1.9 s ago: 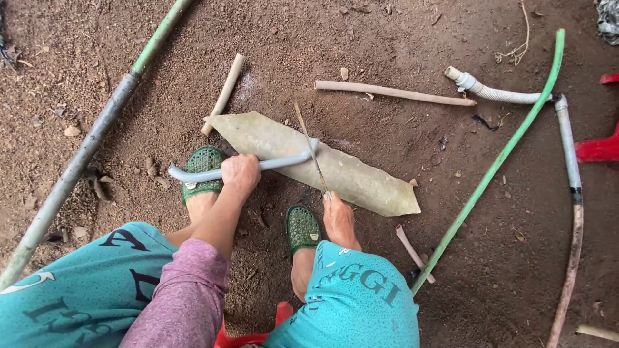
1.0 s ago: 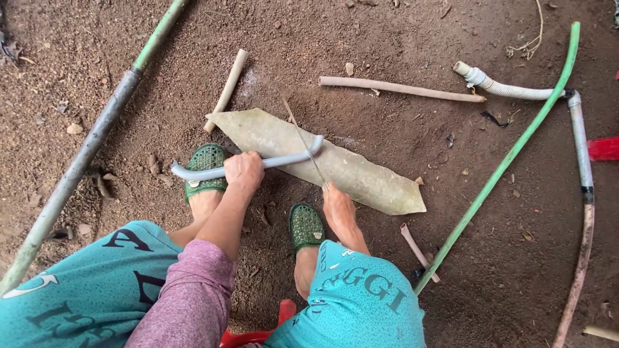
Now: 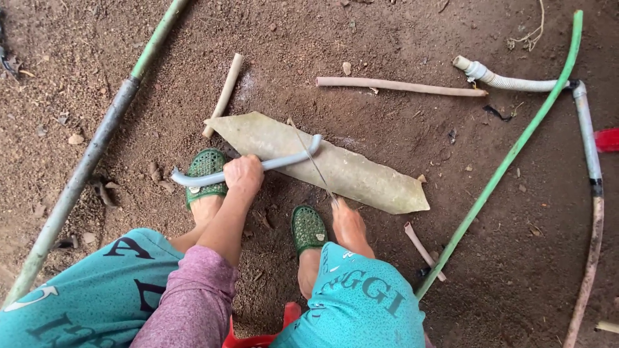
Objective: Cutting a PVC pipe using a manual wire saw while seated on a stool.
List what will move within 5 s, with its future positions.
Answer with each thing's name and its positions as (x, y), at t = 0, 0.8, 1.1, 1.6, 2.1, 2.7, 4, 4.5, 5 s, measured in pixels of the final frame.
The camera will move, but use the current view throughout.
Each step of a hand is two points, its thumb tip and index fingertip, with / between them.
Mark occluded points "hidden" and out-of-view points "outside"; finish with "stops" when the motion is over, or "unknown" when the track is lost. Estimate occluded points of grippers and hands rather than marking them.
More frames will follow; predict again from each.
thin hand saw blade: (311, 159) (304, 141) (307, 149) (306, 145) (303, 141) (313, 162) (318, 174) (319, 168) (318, 162)
right hand: (333, 206)/(335, 207) (323, 185)/(322, 191) (327, 193)/(328, 197) (324, 190)/(325, 190) (319, 185)/(321, 187) (332, 213)/(336, 210) (338, 220)/(338, 216) (337, 206)/(339, 211) (340, 201)/(341, 205)

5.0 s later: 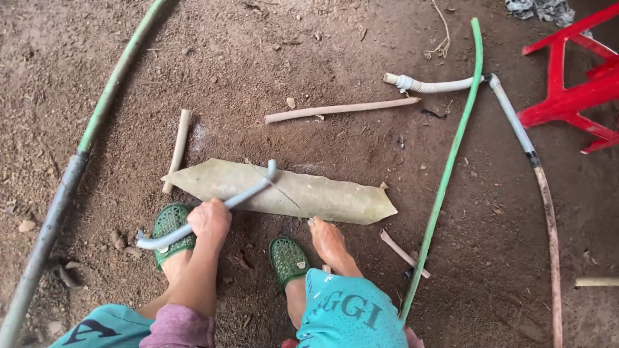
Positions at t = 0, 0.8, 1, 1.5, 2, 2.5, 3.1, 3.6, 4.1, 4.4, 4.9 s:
thin hand saw blade: (281, 191) (273, 187) (273, 186) (273, 186) (265, 176) (262, 172) (284, 166) (285, 198) (286, 203) (269, 182) (277, 192)
right hand: (309, 224)/(313, 228) (305, 218)/(307, 220) (303, 223)/(306, 224) (302, 226)/(304, 227) (291, 215)/(293, 217) (290, 213)/(292, 217) (310, 210)/(307, 211) (308, 237)/(311, 239) (301, 231)/(304, 234) (294, 223)/(297, 227) (307, 230)/(306, 234)

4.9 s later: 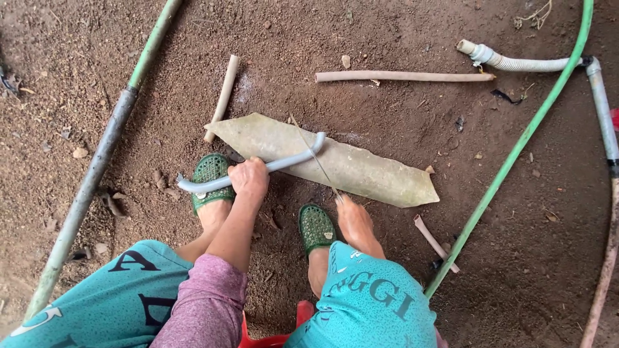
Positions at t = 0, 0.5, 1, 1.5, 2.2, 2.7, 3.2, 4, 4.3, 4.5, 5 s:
thin hand saw blade: (315, 158) (322, 166) (313, 150) (308, 141) (311, 147) (309, 144) (320, 161) (317, 157) (314, 152) (313, 151) (308, 143)
right hand: (340, 202)/(338, 205) (341, 210)/(345, 212) (334, 196)/(335, 197) (329, 186)/(327, 190) (331, 193)/(333, 195) (331, 190)/(331, 196) (341, 206)/(343, 208) (337, 202)/(338, 206) (337, 198)/(336, 202) (333, 195)/(333, 201) (330, 187)/(328, 189)

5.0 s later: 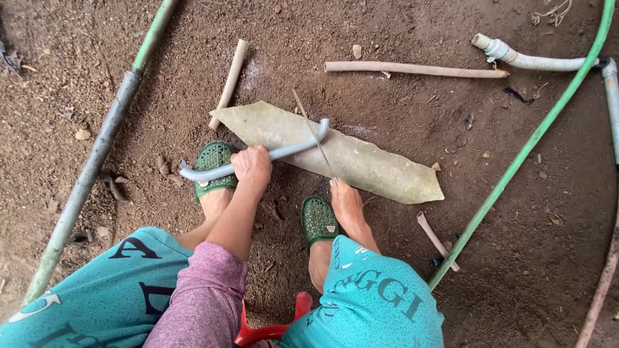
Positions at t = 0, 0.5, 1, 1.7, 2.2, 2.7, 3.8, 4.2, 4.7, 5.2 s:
thin hand saw blade: (313, 134) (324, 155) (324, 151) (322, 152) (316, 138) (316, 137) (314, 136) (315, 136) (321, 147) (315, 134)
right hand: (334, 181)/(332, 182) (341, 198)/(343, 200) (343, 198)/(345, 197) (343, 198)/(345, 199) (337, 185)/(337, 188) (334, 182)/(336, 184) (335, 181)/(333, 187) (334, 184)/(334, 185) (341, 194)/(342, 196) (335, 181)/(336, 179)

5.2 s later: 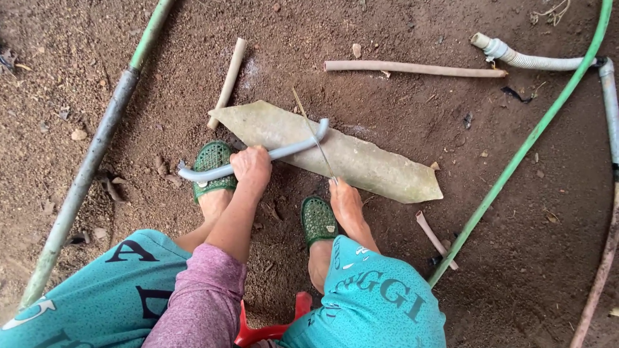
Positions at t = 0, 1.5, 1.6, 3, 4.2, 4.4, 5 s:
thin hand saw blade: (313, 133) (313, 132) (314, 136) (321, 141) (310, 117) stops
right hand: (333, 180)/(334, 179) (331, 179)/(332, 177) (335, 179)/(331, 184) (337, 189)/(336, 199) (324, 170)/(322, 175) stops

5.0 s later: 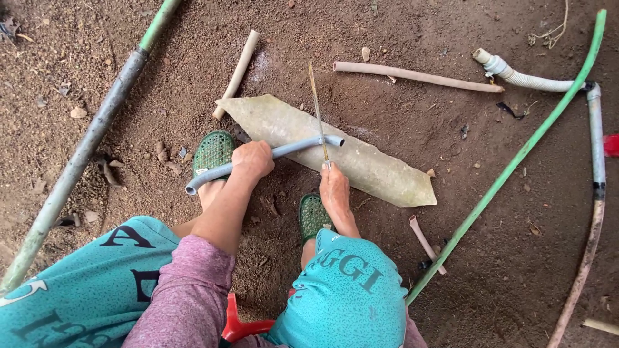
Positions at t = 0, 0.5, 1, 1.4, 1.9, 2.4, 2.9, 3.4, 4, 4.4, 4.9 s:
thin hand saw blade: (318, 114) (317, 113) (316, 115) (315, 110) (318, 125) (319, 132) (316, 111) (318, 130) (320, 124) (324, 122) (319, 119)
right hand: (328, 165)/(322, 175) (327, 165)/(322, 176) (326, 168)/(322, 178) (325, 163)/(321, 173) (329, 178)/(326, 180) (329, 180)/(330, 184) (328, 165)/(325, 165) (331, 180)/(335, 181) (333, 174)/(329, 184) stops

